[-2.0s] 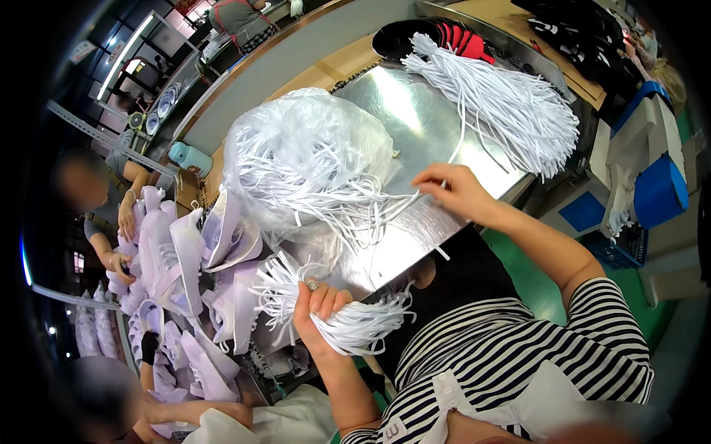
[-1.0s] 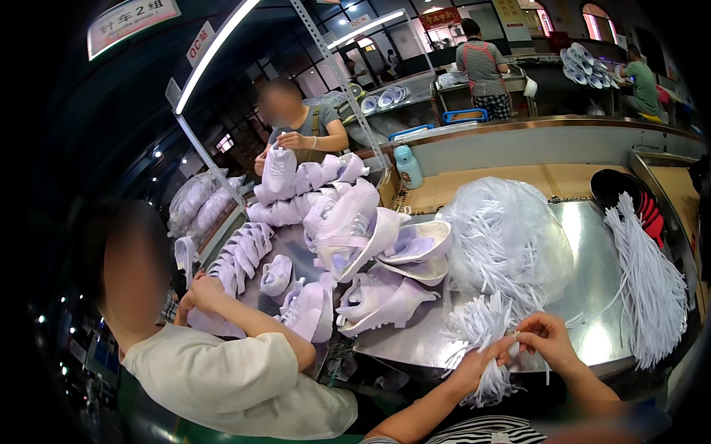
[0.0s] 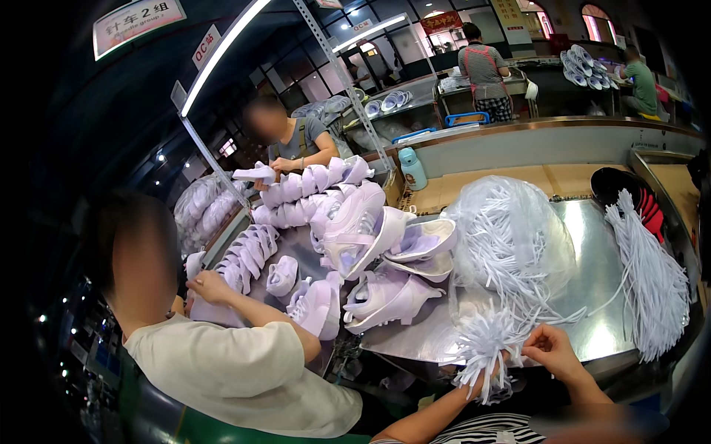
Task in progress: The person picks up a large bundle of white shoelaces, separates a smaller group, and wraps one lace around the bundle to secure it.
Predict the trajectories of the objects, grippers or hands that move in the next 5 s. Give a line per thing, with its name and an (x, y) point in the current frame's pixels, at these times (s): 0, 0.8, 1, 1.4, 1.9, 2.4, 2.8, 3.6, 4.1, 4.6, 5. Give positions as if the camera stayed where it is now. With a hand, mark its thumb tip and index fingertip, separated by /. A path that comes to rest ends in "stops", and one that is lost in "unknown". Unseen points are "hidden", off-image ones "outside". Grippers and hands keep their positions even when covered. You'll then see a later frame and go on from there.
bundle of white shoelaces: (487, 350) (478, 349) (467, 345) (449, 348) (498, 386) (506, 393) (506, 397) (504, 376) (515, 369) (520, 376) (528, 369)
thin rubber band: hidden hidden (512, 374) (535, 364) (533, 364) (526, 376) (527, 378) (512, 356) (521, 345) (545, 360) (541, 360)
left hand: (509, 354)/(515, 353) (481, 362)/(486, 356) (480, 335)/(488, 341) (448, 314)/(446, 326) (525, 380)/(514, 388) (525, 400)/(520, 403) (513, 414)/(513, 414) (507, 391)/(514, 386) (505, 357)/(521, 348) (530, 353)/(535, 349) (522, 355)/(529, 352)
right hand: (525, 351)/(529, 345) (541, 332)/(534, 331) (517, 376)/(505, 379) (542, 377)/(500, 349) (516, 379)/(493, 361) (522, 386)/(511, 377) (519, 399)/(494, 383) (529, 362)/(523, 355) (540, 350)/(538, 344) (545, 362)/(538, 355) (548, 365)/(539, 354)

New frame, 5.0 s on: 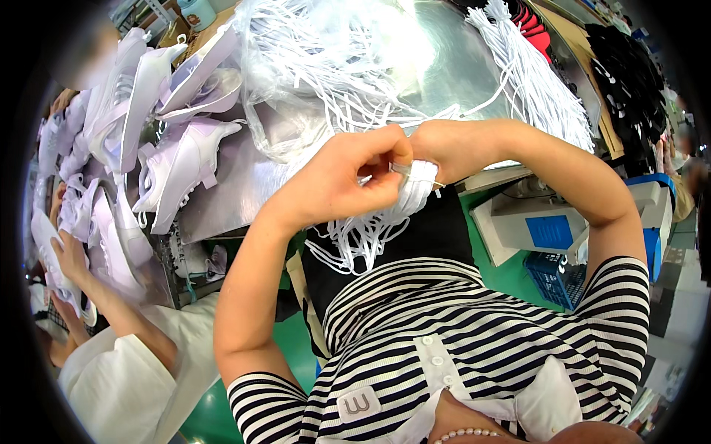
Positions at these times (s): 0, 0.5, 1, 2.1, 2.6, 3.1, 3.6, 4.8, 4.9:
bundle of white shoelaces: (402, 194) (400, 173) (363, 176) (308, 190) (310, 165) (304, 164) (267, 162) (318, 226) (333, 243)
thin rubber band: (420, 178) (413, 186) (406, 194) (339, 190) (320, 220) (323, 209) hidden hidden hidden
left hand: (387, 176)/(398, 168) (442, 220)/(387, 119) (352, 194)/(339, 143) (302, 147)/(310, 157) (316, 150)/(314, 142) (306, 156)/(295, 136) (262, 124)/(241, 110) (330, 235)/(347, 213) (338, 249)/(356, 222)
right hand: (432, 183)/(411, 170) (427, 158)/(399, 146) (401, 195)/(383, 171) (366, 233)/(347, 234) (339, 278)/(347, 256) (333, 251)/(342, 251) (302, 233)/(305, 225) (366, 205)/(329, 201) (369, 216)/(334, 215)

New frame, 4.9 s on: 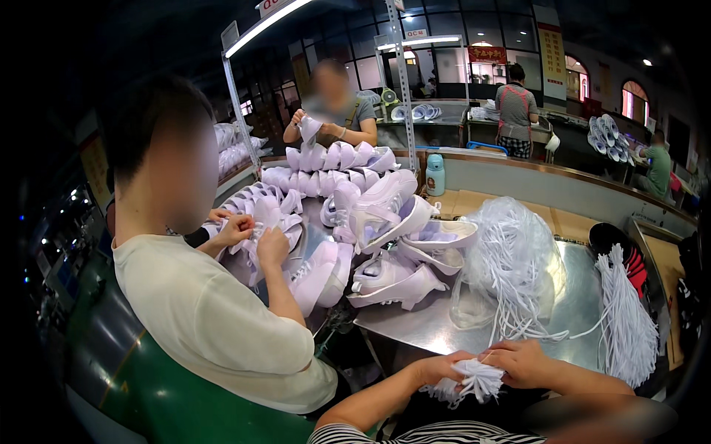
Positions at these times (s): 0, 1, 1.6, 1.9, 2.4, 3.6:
bundle of white shoelaces: (469, 377) (498, 370) (502, 362) (495, 362) (513, 370) (502, 384)
left hand: (470, 381)/(486, 374) (501, 351)/(508, 360) (491, 347)/(505, 354) (490, 343)/(500, 351) (521, 374)/(520, 350) (488, 395)/(494, 383)
right hand: (495, 372)/(484, 360) (513, 365)/(530, 331) (507, 383)/(530, 334) (495, 398)/(512, 366) (529, 371)/(536, 345) (525, 384)/(523, 368)

